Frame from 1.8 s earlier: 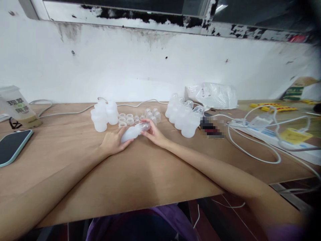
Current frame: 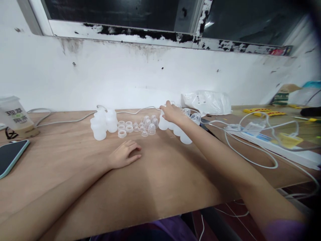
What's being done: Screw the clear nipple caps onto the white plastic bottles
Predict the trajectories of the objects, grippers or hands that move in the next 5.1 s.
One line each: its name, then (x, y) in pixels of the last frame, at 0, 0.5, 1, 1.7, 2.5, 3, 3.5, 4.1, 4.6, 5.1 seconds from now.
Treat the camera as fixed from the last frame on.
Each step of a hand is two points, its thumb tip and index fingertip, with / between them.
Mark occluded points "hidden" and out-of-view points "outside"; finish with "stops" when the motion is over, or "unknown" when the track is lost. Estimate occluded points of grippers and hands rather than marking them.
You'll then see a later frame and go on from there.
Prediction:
translucent screw ring: (122, 134) (122, 134) (122, 134) (123, 134) (131, 147) (129, 142) (128, 143) (133, 143) (134, 146) (135, 147)
clear silicone nipple: (145, 133) (145, 133) (145, 133) (145, 134) (143, 145) (142, 137) (143, 138) (135, 142) (135, 144) (135, 145)
left hand: (140, 156)/(142, 152) (138, 158)/(142, 149) (135, 164)/(140, 144) (126, 144)/(127, 136) (134, 151)/(134, 140) (131, 146)/(132, 136) (130, 146)/(129, 138) (133, 147)/(134, 137) (135, 150)/(137, 139) (133, 147)/(133, 145)
right hand: (164, 116)/(161, 110) (148, 130)/(145, 120) (135, 157)/(133, 142) (144, 135)/(145, 127) (142, 140)/(142, 142) (143, 139)/(139, 135) (143, 141)/(141, 134) (141, 145)/(130, 141) (137, 147)/(134, 137) (137, 148)/(134, 145)

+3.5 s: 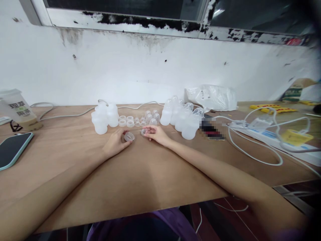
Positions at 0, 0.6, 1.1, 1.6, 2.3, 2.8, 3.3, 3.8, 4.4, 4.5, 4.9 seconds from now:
translucent screw ring: (129, 137) (133, 137) (135, 140) (135, 141) (136, 141) (136, 141) (136, 139) (135, 141) (135, 140) stops
clear silicone nipple: (144, 133) (135, 136) (135, 138) (135, 139) (136, 139) (136, 139) stops
left hand: (131, 141)/(130, 132) (133, 142)/(134, 131) (135, 144)/(138, 133) (134, 141)/(133, 140) (134, 140)/(132, 141) (133, 140)/(132, 140) (133, 141)/(132, 140) (135, 141)/(133, 138) (133, 139)/(132, 138) (134, 139)/(132, 138) (135, 136)/(134, 134)
right hand: (144, 135)/(142, 129) (142, 140)/(131, 135) (137, 141)/(135, 131) (138, 143)/(135, 139) (136, 142)/(139, 142) (135, 142)/(136, 140) (135, 142)/(131, 139) (138, 140)/(132, 138) (138, 138)/(132, 134) (138, 138)/(131, 134) (137, 137)/(132, 137)

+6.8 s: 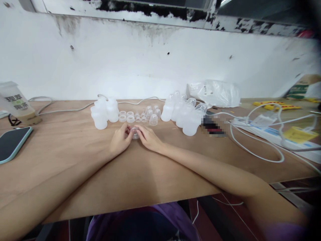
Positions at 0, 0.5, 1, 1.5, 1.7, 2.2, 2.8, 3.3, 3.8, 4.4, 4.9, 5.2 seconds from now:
white plastic bottle: (100, 118) (100, 118) (100, 118) (99, 116) (111, 120) (129, 128) (129, 130) (130, 131) stops
translucent screw ring: (135, 134) (136, 137) (138, 133) (140, 130) (143, 126) (142, 124) (143, 124) (142, 128) (143, 131) stops
clear silicone nipple: (135, 132) (136, 134) (138, 131) (141, 129) (144, 125) (143, 123) (146, 123) (146, 127) (147, 131) (147, 131) (148, 133) (146, 131)
left hand: (135, 130)/(132, 132) (134, 133)/(132, 135) (132, 131)/(129, 125) (107, 120)/(98, 115) (118, 124)/(110, 119) (134, 134)/(131, 124) (132, 136)/(130, 121) (132, 138)/(131, 125) (132, 140)/(132, 126) (131, 139)/(131, 127) (130, 137)/(133, 127) (132, 140)/(130, 127)
right hand: (138, 131)/(131, 128) (139, 133)/(132, 131) (141, 133)/(134, 129) (138, 131)/(138, 125) (140, 128)/(141, 121) (145, 123)/(144, 120) (144, 126)/(143, 119) (141, 134)/(139, 123) (143, 138)/(140, 127) (143, 136)/(138, 129) (140, 139)/(141, 131) (141, 136)/(139, 127)

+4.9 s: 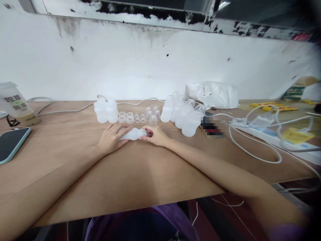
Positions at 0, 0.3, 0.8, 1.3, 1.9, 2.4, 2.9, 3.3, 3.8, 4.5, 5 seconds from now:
translucent screw ring: (142, 134) (142, 132) (142, 133) (141, 130) (141, 128) (141, 129) (139, 131) (140, 129) (140, 130) (141, 133) (137, 126)
clear silicone nipple: (147, 134) (146, 132) (146, 133) (146, 130) (145, 128) (145, 129) (144, 130) (144, 130) (144, 129) (142, 126) (140, 124)
left hand: (129, 138)/(132, 127) (131, 141)/(130, 128) (127, 136)/(132, 127) (130, 138)/(131, 125) (129, 137)/(130, 124) (128, 136)/(130, 124) (126, 137)/(130, 126) (129, 138)/(131, 125) (128, 138)/(130, 126) (128, 138)/(133, 128) (127, 136)/(124, 123)
right hand: (140, 139)/(140, 132) (141, 137)/(138, 127) (139, 137)/(138, 131) (139, 139)/(138, 125) (139, 136)/(137, 124) (138, 135)/(139, 128) (136, 134)/(136, 131) (138, 131)/(138, 132) (139, 134)/(138, 129) (138, 128)/(140, 138) (149, 124)/(150, 115)

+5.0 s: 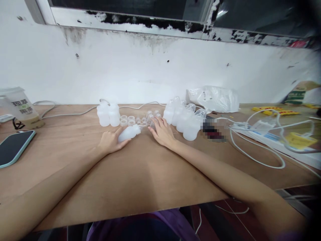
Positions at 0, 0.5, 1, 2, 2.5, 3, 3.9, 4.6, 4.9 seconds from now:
white plastic bottle: (128, 134) (127, 132) (127, 132) (131, 137) (130, 140) (150, 132) (172, 120) stops
translucent screw ring: (138, 129) (136, 128) (136, 128) (141, 132) (142, 134) (157, 123) hidden hidden hidden
clear silicone nipple: (142, 127) (140, 126) (140, 126) (145, 130) (145, 133) (160, 120) hidden hidden hidden
clear dome cap: (153, 125) (143, 137) (147, 130) (147, 130) (146, 133) (160, 119) (175, 104) stops
left hand: (129, 139)/(126, 127) (129, 137)/(124, 126) (129, 138)/(124, 126) (133, 143)/(131, 132) (134, 142)/(135, 140) (138, 145)/(140, 133) (138, 145)/(141, 140) (135, 151)/(138, 135) unknown
right hand: (150, 128)/(151, 119) (141, 140)/(139, 133) (149, 127)/(146, 125) (141, 136)/(141, 127) (139, 145)/(139, 128) (156, 126)/(154, 119) (171, 116)/(172, 107) unknown

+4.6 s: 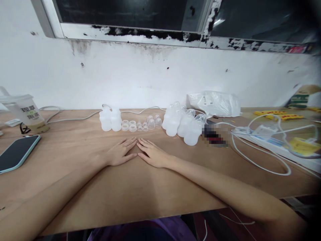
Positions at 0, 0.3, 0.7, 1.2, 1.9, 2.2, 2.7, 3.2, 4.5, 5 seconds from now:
translucent screw ring: (133, 128) (133, 128) (133, 128) (134, 129) (136, 141) (136, 141) (134, 136) (134, 138) (139, 142) (139, 142)
clear silicone nipple: (145, 127) (145, 127) (145, 127) (146, 126) (144, 140) (144, 140) (145, 135) (146, 134) (140, 137) (139, 140)

